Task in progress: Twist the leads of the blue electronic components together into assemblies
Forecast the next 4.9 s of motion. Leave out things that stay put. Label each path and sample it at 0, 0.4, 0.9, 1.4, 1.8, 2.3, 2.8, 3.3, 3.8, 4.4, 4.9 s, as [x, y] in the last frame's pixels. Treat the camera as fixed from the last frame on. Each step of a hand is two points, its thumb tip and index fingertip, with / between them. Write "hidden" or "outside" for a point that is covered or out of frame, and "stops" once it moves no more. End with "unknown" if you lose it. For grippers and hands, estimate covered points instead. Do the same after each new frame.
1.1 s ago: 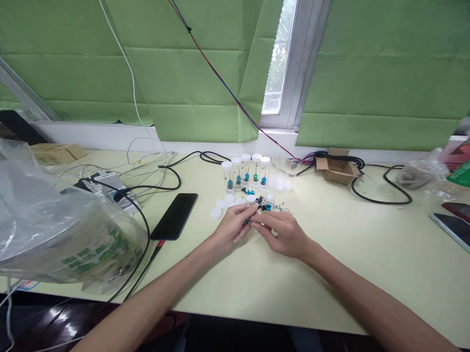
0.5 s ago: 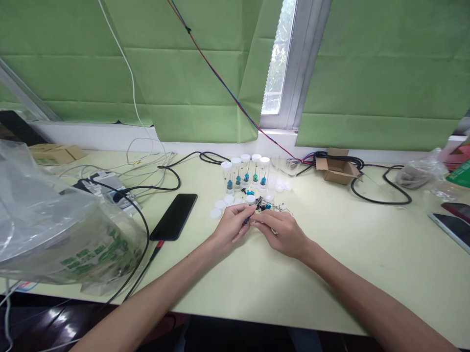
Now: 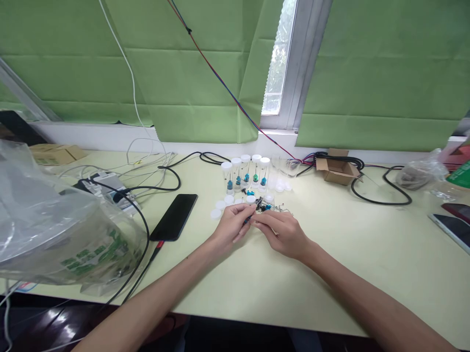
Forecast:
blue component with wire lead: [248, 220] [247, 221] [242, 216] [246, 220] [249, 216] [269, 220] [265, 220] [258, 221] [256, 222] stops
left hand: [257, 204]/[252, 220] [257, 204]/[253, 220] [251, 198]/[251, 212] [255, 201]/[256, 215] [254, 200]/[258, 213] [266, 213]/[268, 216] [263, 213]/[264, 220] [260, 211]/[260, 219] [258, 214]/[259, 222] [257, 217]/[261, 222] [258, 218]/[256, 214]
right hand: [259, 223]/[252, 224] [259, 226]/[251, 226] [269, 212]/[262, 211] [263, 205]/[260, 209] [266, 205]/[264, 211] [269, 204]/[266, 209] stops

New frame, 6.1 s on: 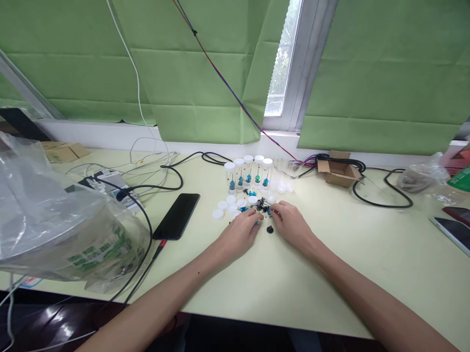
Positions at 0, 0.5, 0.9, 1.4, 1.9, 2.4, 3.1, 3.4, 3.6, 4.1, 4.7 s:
blue component with wire lead: [256, 223] [254, 218] [259, 218] [256, 210] stops
small black round cap: [269, 230] [269, 230] [269, 230] [269, 230] hidden hidden [266, 211] stops
left hand: [260, 222]/[265, 226] [262, 219]/[265, 223] [266, 210]/[264, 219] [258, 204]/[259, 208] [257, 202]/[257, 208] [258, 202]/[257, 209] [259, 203]/[258, 212] [259, 203]/[259, 211] [260, 203]/[259, 212] [260, 203]/[259, 212] [258, 199]/[255, 212]
right hand: [273, 211]/[269, 215] [275, 212]/[269, 216] [273, 213]/[269, 215] [266, 215]/[270, 222] [263, 223]/[270, 230] [264, 218]/[265, 226] [266, 205]/[264, 212] [266, 203]/[265, 209] [267, 204]/[265, 209] [265, 207]/[263, 209] [267, 204]/[269, 209]

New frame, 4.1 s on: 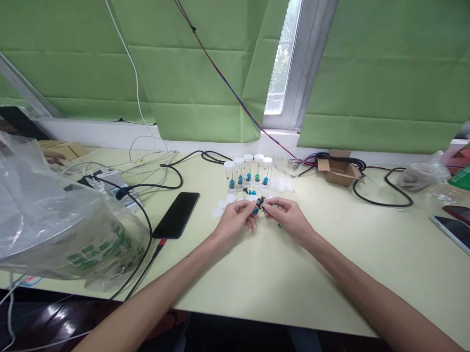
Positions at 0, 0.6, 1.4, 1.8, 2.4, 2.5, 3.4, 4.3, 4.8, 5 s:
right hand: [265, 206]/[262, 207] [267, 202]/[269, 207] [265, 207]/[265, 205] [266, 204]/[265, 203] [265, 206]/[264, 203] [265, 208]/[264, 204] [264, 208]/[264, 206] [260, 215]/[258, 215] [263, 217]/[259, 219] [264, 219]/[261, 222]

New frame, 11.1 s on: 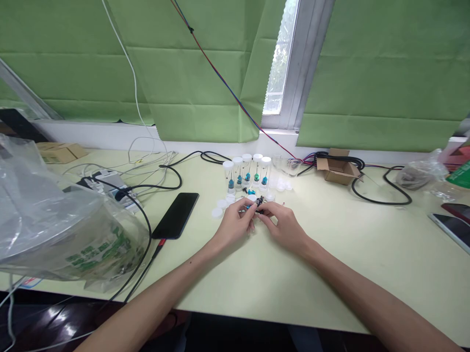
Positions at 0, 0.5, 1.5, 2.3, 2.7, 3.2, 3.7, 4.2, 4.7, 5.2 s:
right hand: [260, 215]/[255, 213] [261, 214]/[255, 213] [261, 215]/[255, 215] [260, 217]/[254, 217] [261, 215]/[254, 217] [263, 213]/[255, 215] [265, 210]/[258, 214] [265, 207]/[261, 210] [265, 206]/[264, 212] [264, 204]/[265, 212]

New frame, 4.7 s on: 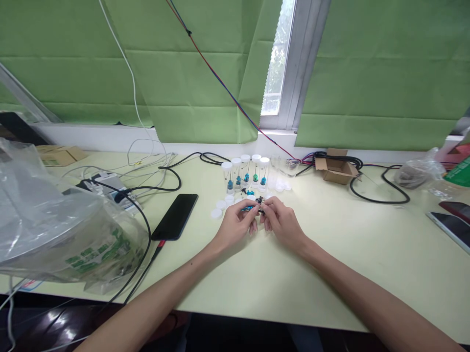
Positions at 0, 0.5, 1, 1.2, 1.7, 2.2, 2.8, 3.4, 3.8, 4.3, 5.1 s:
right hand: [263, 206]/[263, 212] [263, 205]/[264, 212] [259, 212]/[258, 208] [259, 211]/[259, 208] [260, 210]/[259, 212] [259, 211]/[258, 216] [260, 209]/[260, 218] [260, 209]/[260, 218] [262, 206]/[264, 223] [261, 205]/[259, 213] [259, 209]/[260, 212]

